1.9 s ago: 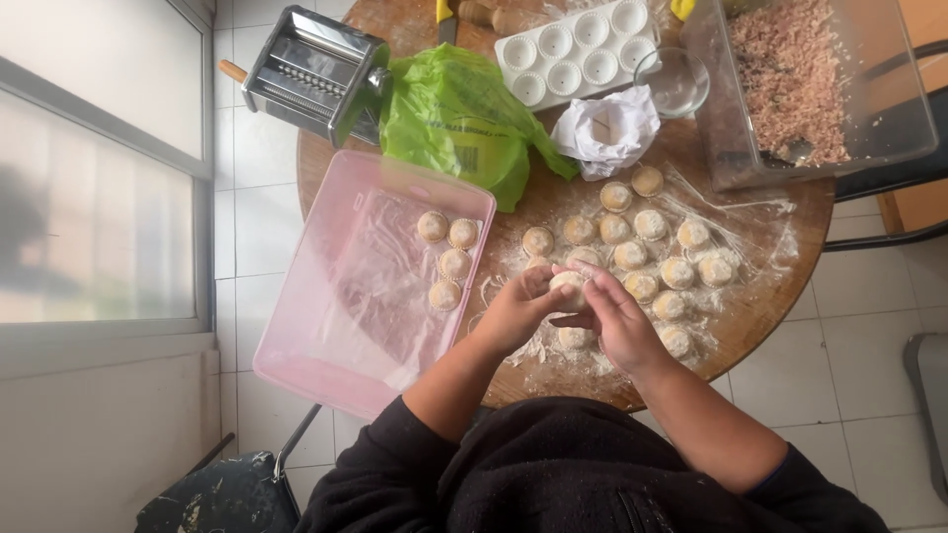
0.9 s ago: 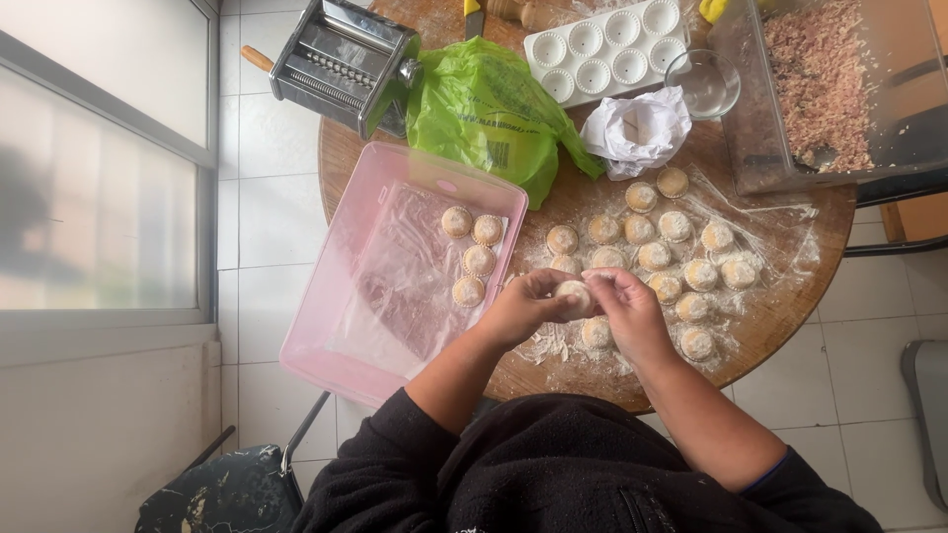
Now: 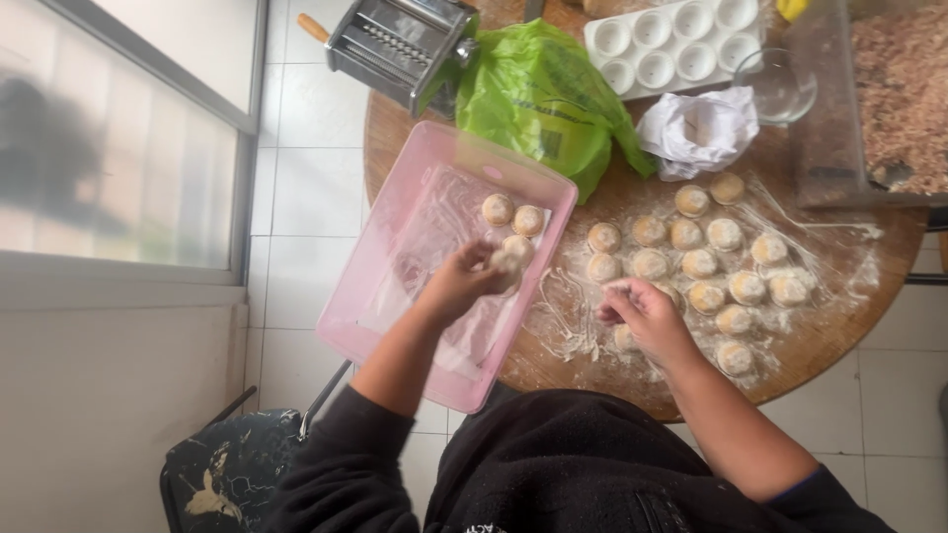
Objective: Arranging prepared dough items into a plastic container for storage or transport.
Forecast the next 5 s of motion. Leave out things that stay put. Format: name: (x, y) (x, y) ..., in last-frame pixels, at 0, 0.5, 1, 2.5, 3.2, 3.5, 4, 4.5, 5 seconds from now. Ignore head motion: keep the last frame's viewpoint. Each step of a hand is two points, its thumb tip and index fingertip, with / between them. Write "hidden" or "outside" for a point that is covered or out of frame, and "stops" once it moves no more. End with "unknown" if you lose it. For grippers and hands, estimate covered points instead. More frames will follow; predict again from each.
round floured ravioli: (505, 264) (488, 314) stops
round floured ravioli: (625, 336) hidden hidden (648, 288) (668, 296) (684, 295) (660, 294) (636, 293) (470, 314)
left hand: (505, 265)/(504, 252) (491, 313)/(486, 298) (475, 313)/(472, 295) (626, 252)/(649, 270) (650, 259)/(655, 250) (684, 262)/(695, 274) (684, 277)/(678, 256) (630, 280)/(642, 279) (481, 316)/(475, 312)
right hand: (610, 294)/(601, 294) (607, 306)/(601, 306) (602, 351)/(589, 316) (717, 288)/(679, 270) (753, 280)/(657, 268) (769, 284)/(683, 256) (735, 288)/(665, 304) (708, 266)/(639, 242) (627, 277)/(604, 274)

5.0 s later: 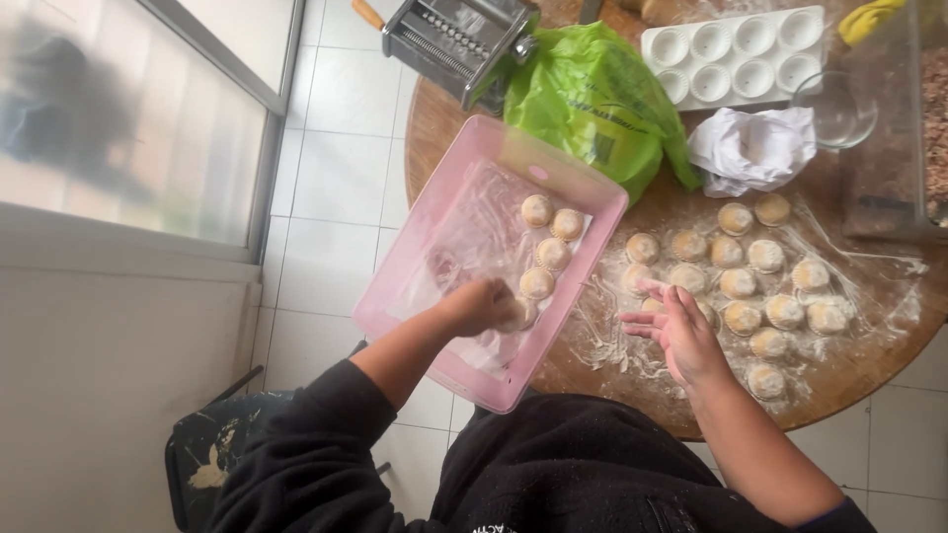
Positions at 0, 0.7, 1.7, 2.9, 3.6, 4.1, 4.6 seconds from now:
round floured ravioli: (505, 311) (502, 337) stops
round floured ravioli: (653, 309) (653, 309) (654, 310) (681, 304) (665, 300) (659, 296) (661, 289)
left hand: (517, 314)/(509, 310) (491, 349)/(482, 332) (487, 347)/(479, 314) (647, 285)/(644, 290) (631, 252)/(679, 276) (621, 248)/(675, 269) (616, 262)/(613, 235)
right hand: (673, 289)/(646, 284) (665, 308)/(655, 309) (625, 320)/(641, 289) (692, 293)/(691, 295) (740, 320)/(725, 261) (749, 322)/(689, 273) (699, 276)/(656, 267)

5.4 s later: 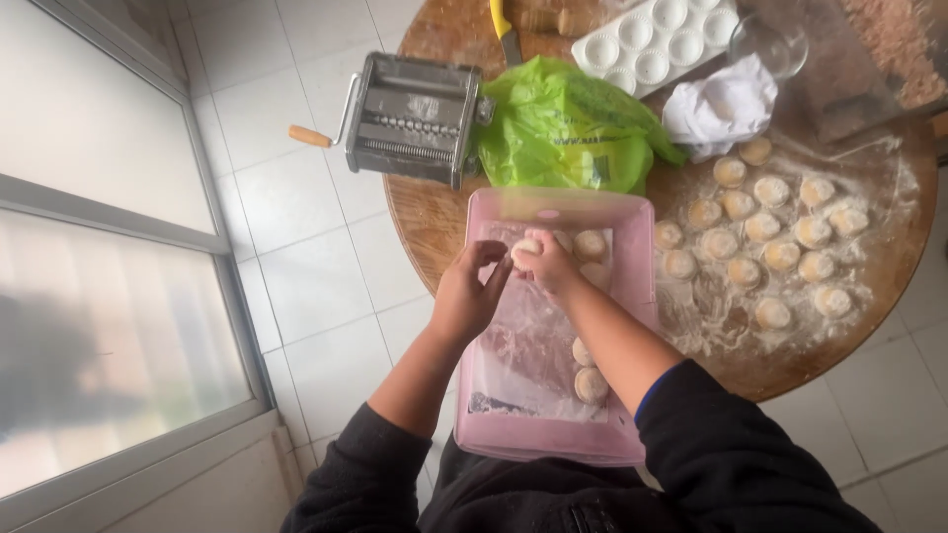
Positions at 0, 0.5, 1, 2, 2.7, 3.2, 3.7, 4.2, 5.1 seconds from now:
round floured ravioli: (584, 351) (584, 351) (584, 351) hidden hidden hidden (580, 310) (574, 298) (572, 289)
round floured ravioli: (526, 252) (527, 229) (530, 229) stops
round floured ravioli: hidden hidden hidden (566, 296) (562, 265) stops
left hand: (510, 262)/(500, 249) (531, 255)/(530, 237) (529, 268)/(528, 262) (535, 308)/(537, 300) (557, 297)/(530, 283) (533, 285)/(527, 275) (557, 285)/(527, 250) (543, 276)/(538, 249) (566, 321)/(536, 292)
right hand: (517, 248)/(523, 232) (579, 269)/(604, 240) (576, 271)/(604, 247) (577, 308)/(591, 292) (584, 316)/(591, 298) (594, 326)/(595, 310) (587, 312)/(586, 296) (577, 311)/(583, 285) (586, 379)/(591, 338)

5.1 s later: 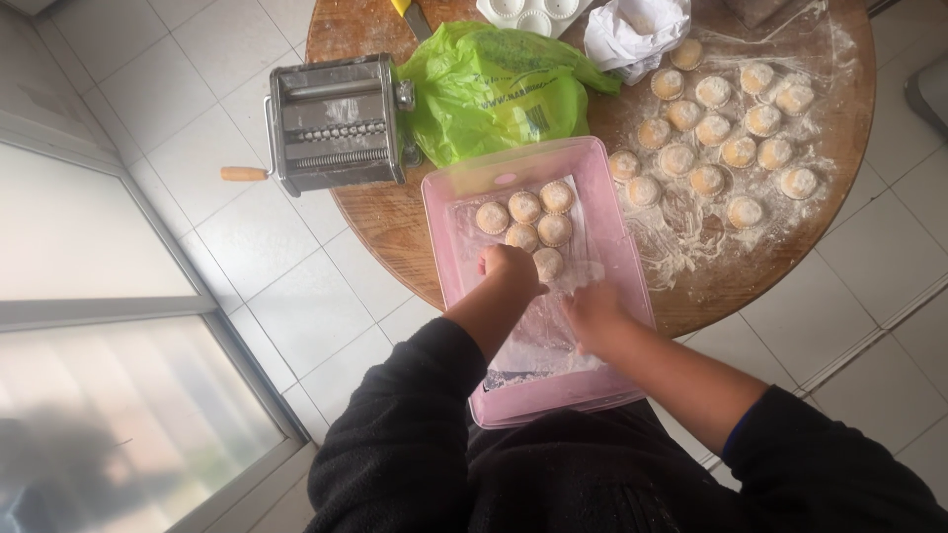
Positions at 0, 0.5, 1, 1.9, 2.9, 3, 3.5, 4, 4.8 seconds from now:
left hand: (549, 297)/(512, 275) (562, 286)/(522, 278) (546, 294)/(517, 284) (546, 295)/(517, 282) (526, 289)/(520, 280) (542, 298)/(523, 280) (543, 297)/(522, 265) (513, 261)/(508, 251) (578, 271)/(535, 222)
right hand: (583, 348)/(578, 306) (576, 319)/(560, 284) (576, 288)/(568, 267) (576, 264)/(567, 255) (581, 268)/(565, 253) (580, 265)/(569, 252) (576, 263)/(568, 254) (612, 227)/(612, 220) (716, 221)/(724, 202)

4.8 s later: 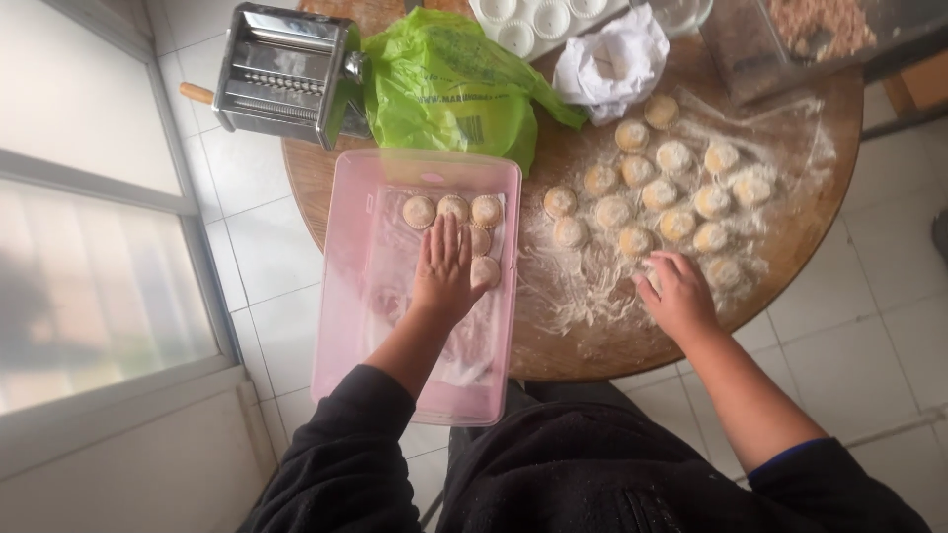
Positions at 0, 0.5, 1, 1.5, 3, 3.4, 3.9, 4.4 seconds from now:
round floured ravioli: (569, 232) (569, 232) (569, 232) (582, 248) (622, 249) (653, 230) (629, 256) (547, 260)
left hand: (492, 284)/(462, 224) (468, 248)/(455, 226) (501, 255)/(483, 238) (501, 260)/(483, 241) (569, 220)/(615, 221) (581, 214)/(635, 202) (576, 226)/(635, 213) (490, 246)/(493, 226)
right hand: (637, 278)/(651, 262) (611, 260)/(618, 231) (579, 262)/(577, 226) (581, 268)/(581, 235) (671, 248)/(649, 212) (693, 276)/(654, 198) (724, 240)/(661, 207) (564, 240)/(542, 235)

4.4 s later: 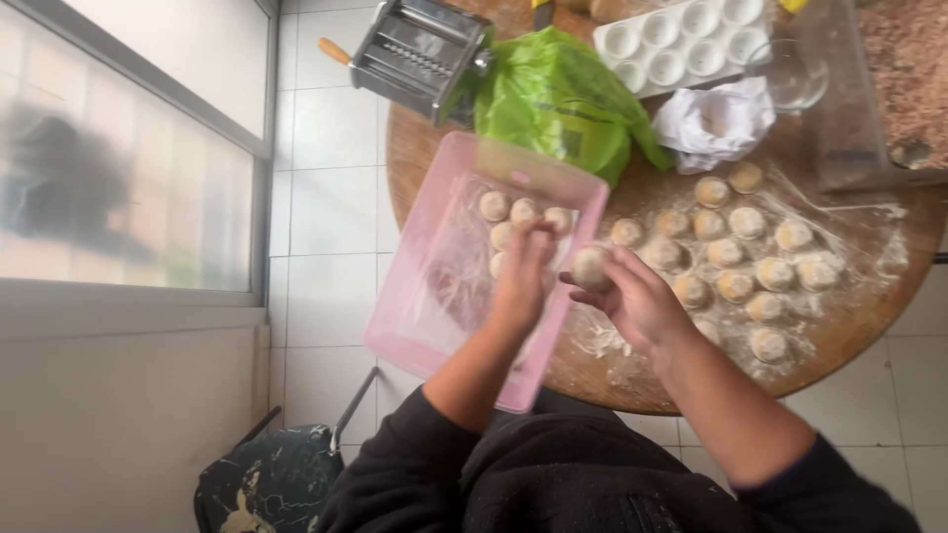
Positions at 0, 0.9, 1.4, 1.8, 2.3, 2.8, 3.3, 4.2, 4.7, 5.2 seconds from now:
round floured ravioli: (590, 268) (470, 227) stops
round floured ravioli: (658, 255) (658, 255) (658, 255) (658, 255) (658, 255) (641, 274) (657, 267) hidden hidden (557, 255)
left hand: (541, 239)/(547, 224) (400, 241)/(411, 228) (414, 238)/(422, 224) (476, 250)/(484, 238) (617, 299)/(618, 293) (636, 290)/(617, 303) (629, 277)/(610, 298) (749, 276)/(732, 247) (679, 251)/(672, 228) (530, 232)/(562, 222)
right hand: (610, 254)/(591, 245) (499, 206)/(501, 204) (482, 242)/(493, 227) (646, 244)/(662, 237) (639, 272)/(665, 248) (631, 290)/(657, 255) (645, 271)/(647, 258) (771, 272)/(702, 283) (747, 273)/(685, 268) (574, 252)/(568, 235)

